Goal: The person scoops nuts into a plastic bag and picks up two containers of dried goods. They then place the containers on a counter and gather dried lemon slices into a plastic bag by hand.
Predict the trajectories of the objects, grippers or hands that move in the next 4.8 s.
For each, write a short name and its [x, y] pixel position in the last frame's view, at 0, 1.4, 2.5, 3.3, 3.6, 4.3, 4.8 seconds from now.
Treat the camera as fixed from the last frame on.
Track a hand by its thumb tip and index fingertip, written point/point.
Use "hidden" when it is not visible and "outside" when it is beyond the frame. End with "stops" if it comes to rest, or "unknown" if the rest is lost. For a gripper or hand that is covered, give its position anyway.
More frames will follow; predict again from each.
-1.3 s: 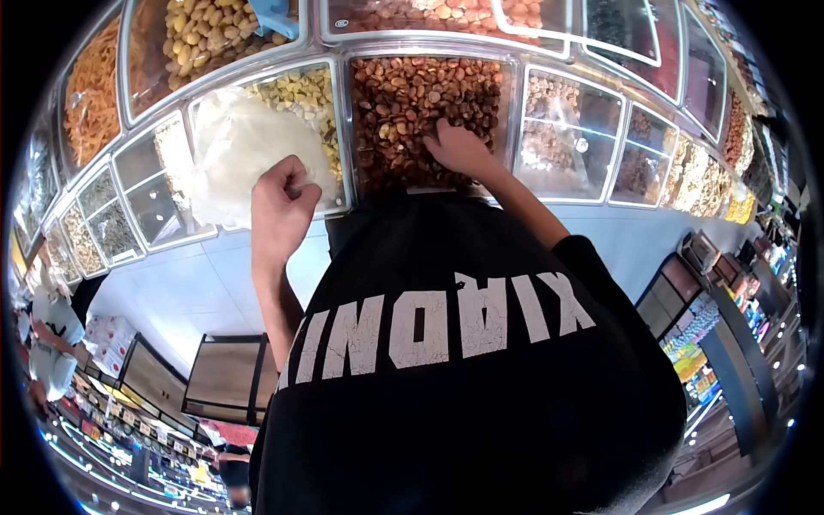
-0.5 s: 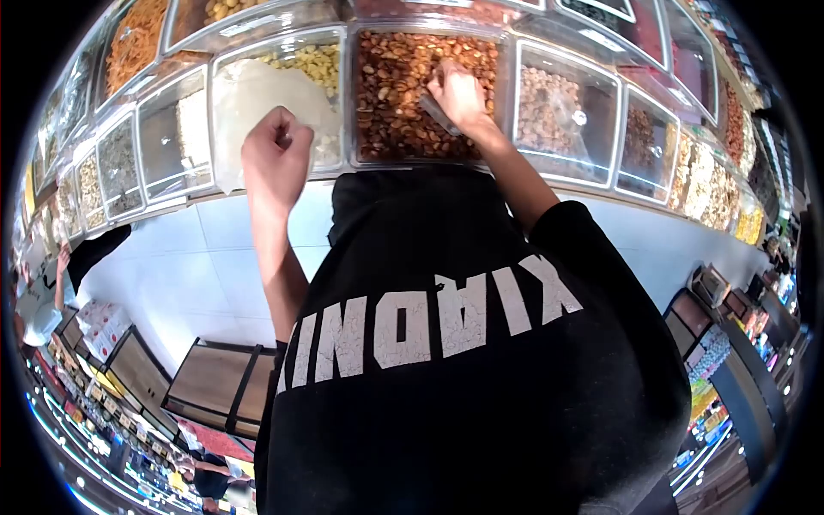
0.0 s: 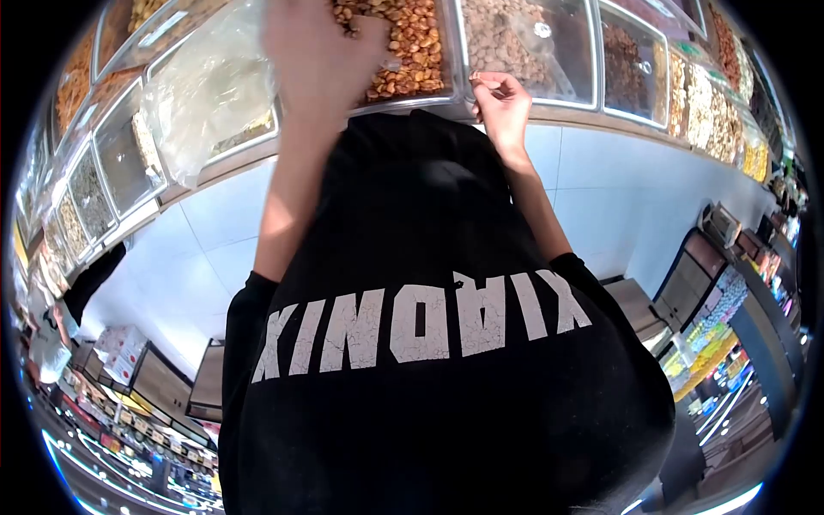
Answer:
clear plastic bag for nuts: [209, 93] [209, 93] [185, 122] [184, 112] [187, 99] [186, 106] [210, 79]
clear plastic scoop: [364, 49] [364, 49] [364, 49] [355, 38] [373, 39] [382, 20] [394, 2]
left hand: [365, 14]/outside [566, 27]/[551, 21] [201, 119]/[199, 114] [257, 2]/[246, 6] [215, 42]/[221, 38] [256, 65]/[249, 66] [240, 40]/[251, 40]
right hand: [474, 84]/[476, 79] [538, 117]/[530, 122] [308, 103]/[319, 96] [366, 57]/[381, 59] [403, 61]/[411, 68] [454, 47]/[448, 55] [502, 37]/[487, 38]

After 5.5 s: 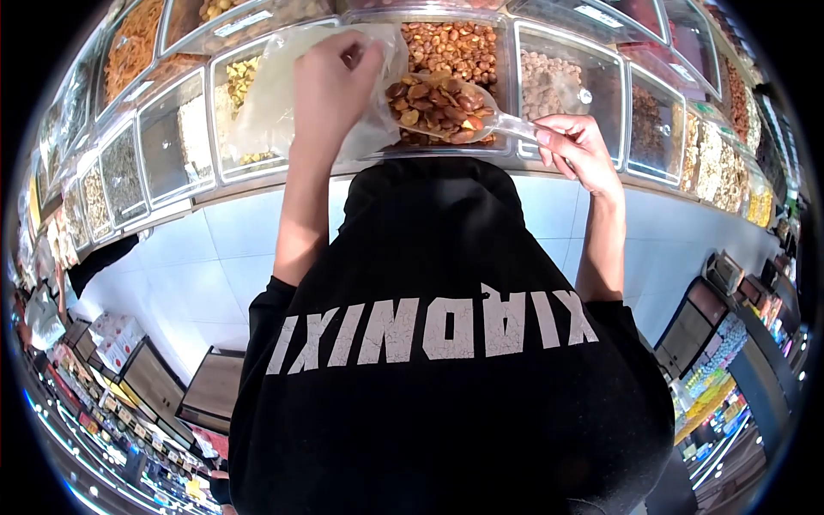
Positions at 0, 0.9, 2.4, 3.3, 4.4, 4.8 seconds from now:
clear plastic bag for nuts: [309, 97] [320, 81] [329, 65] [339, 75] [337, 83] [341, 84]
clear plastic scoop: [448, 109] [442, 84] [432, 78] [454, 66] [429, 89] [470, 101]
left hand: [374, 44]/[362, 47] [386, 55]/[396, 35] [288, 70]/[266, 31] [357, 99]/[337, 33] [330, 130]/[287, 73] [342, 130]/[305, 70]
right hand: [540, 131]/[527, 129] [521, 112]/[510, 114] [435, 91]/[446, 107] [560, 116]/[543, 112] [449, 105]/[454, 114] [541, 146]/[531, 153]

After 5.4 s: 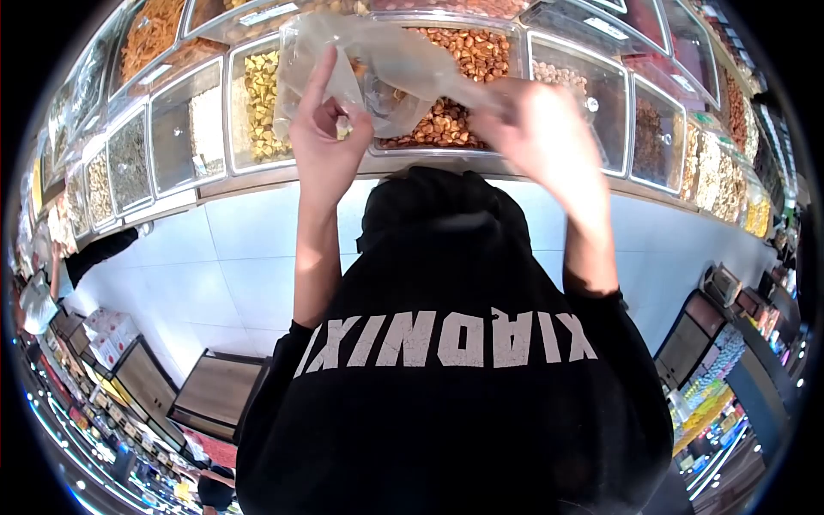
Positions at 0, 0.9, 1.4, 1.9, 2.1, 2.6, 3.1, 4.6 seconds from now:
clear plastic bag for nuts: [350, 80] [292, 85] [292, 85] [292, 85] [292, 85] [292, 85] [292, 85] [316, 96]
clear plastic scoop: [418, 67] [429, 84] stops
clear bin lid with white rim: hidden outside outside outside outside [496, 86] [453, 79] [447, 74]
left hand: [365, 115]/[334, 52] [220, 154]/[210, 154] [237, 125]/[226, 111] outside outside [416, 101]/[409, 97] [468, 75]/[459, 64] [300, 103]/[284, 98]
right hand: [488, 117]/[489, 107] outside/[646, 1] outside [615, 9]/[618, 13] outside/[619, 10] [583, 71]/[565, 71] [518, 53]/[505, 56] [365, 109]/[361, 53]

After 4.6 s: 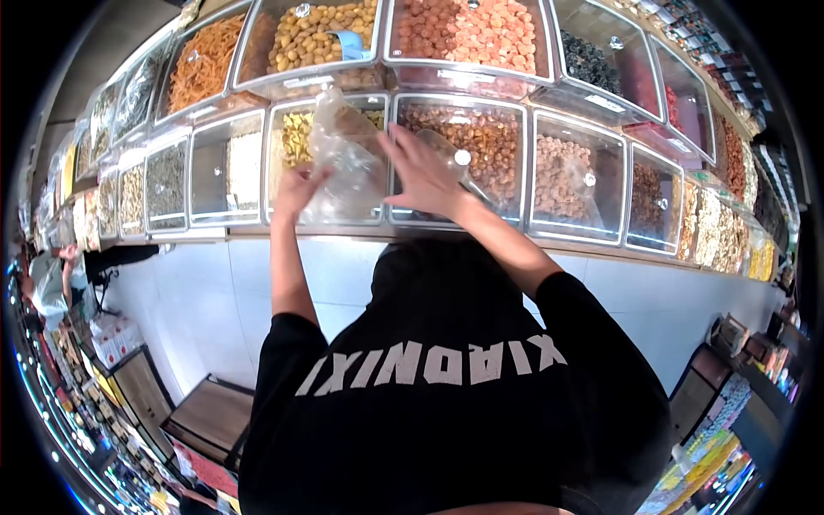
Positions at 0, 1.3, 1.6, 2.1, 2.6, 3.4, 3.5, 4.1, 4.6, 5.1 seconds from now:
clear plastic bag for nuts: [345, 165] [565, 343] [610, 318] [679, 344] [691, 368] [734, 326] [736, 320] [764, 278] [758, 254] [751, 249]
left hand: [332, 173]/[318, 164] [570, 320]/[588, 307] [600, 332]/[609, 321] [687, 345]/[688, 344] [705, 374]/[708, 373] [739, 333]/[740, 331] [743, 327]/[743, 325] [770, 284]/[774, 282] [764, 259]/[764, 254] [768, 245]/[767, 242]
right hand: [387, 189]/[386, 140] [596, 394]/[638, 379] [634, 336]/[636, 333] [687, 360]/[695, 349] [696, 372]/[700, 369] [738, 337]/[746, 330] [740, 328]/[746, 323] [767, 283]/[769, 279] [767, 249]/[768, 244] [769, 246]/[769, 240]

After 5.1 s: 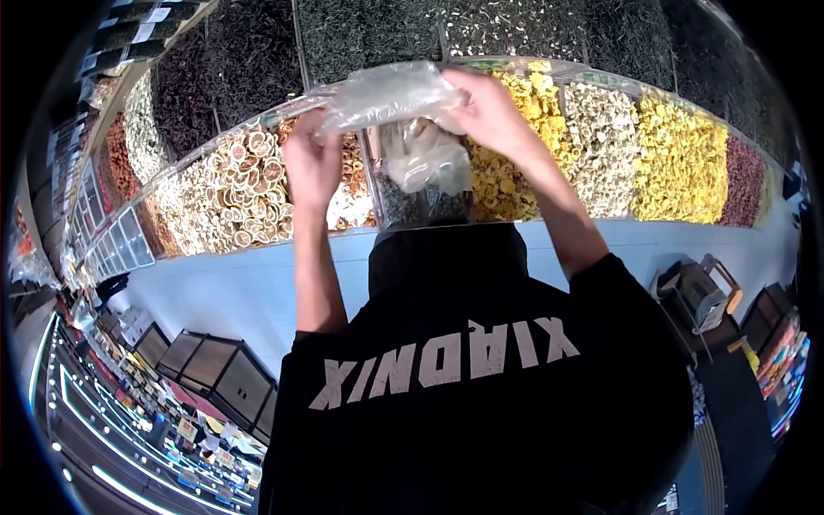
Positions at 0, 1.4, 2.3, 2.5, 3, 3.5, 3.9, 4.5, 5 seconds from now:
large plastic bag of white dried slices: [390, 97] [351, 238] [218, 321] [203, 323] [169, 307] [179, 252] [189, 242] [184, 242] [183, 229]
left hand: [336, 131]/[338, 122] [286, 349]/[313, 334] [198, 395]/[193, 377] [183, 390]/[176, 372] [144, 355]/[140, 334] [131, 282]/[136, 263] [157, 257]/[166, 255] [152, 262]/[163, 254] [156, 265]/[165, 243]
right hand: [441, 107]/[423, 86] [470, 511]/[471, 495] [241, 365]/[227, 339] [222, 348]/[215, 334] [175, 302]/[174, 303] [190, 273]/[192, 271] [172, 266]/[176, 262] [163, 264]/[162, 260] [161, 252]/[163, 250]

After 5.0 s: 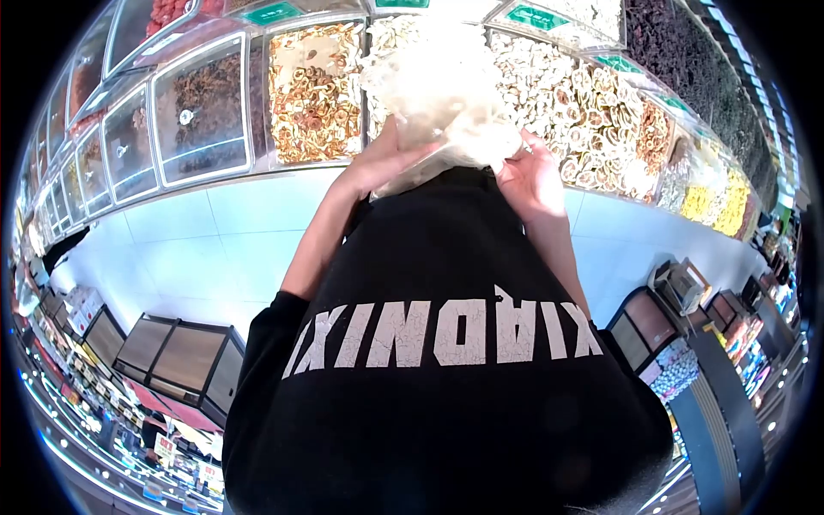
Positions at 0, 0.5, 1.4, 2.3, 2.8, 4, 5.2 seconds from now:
large plastic bag of white dried slices: [438, 109] [437, 113] [486, 70] [450, 62] [498, 50] [549, 129] [706, 201]
left hand: [439, 144]/[397, 115] [403, 176]/[395, 161] [431, 91]/[435, 61] [365, 28]/[357, 23] unknown
right hand: [526, 127]/[499, 121] [507, 126]/[503, 125] [574, 65]/[566, 63] [632, 9]/[630, 16] unknown

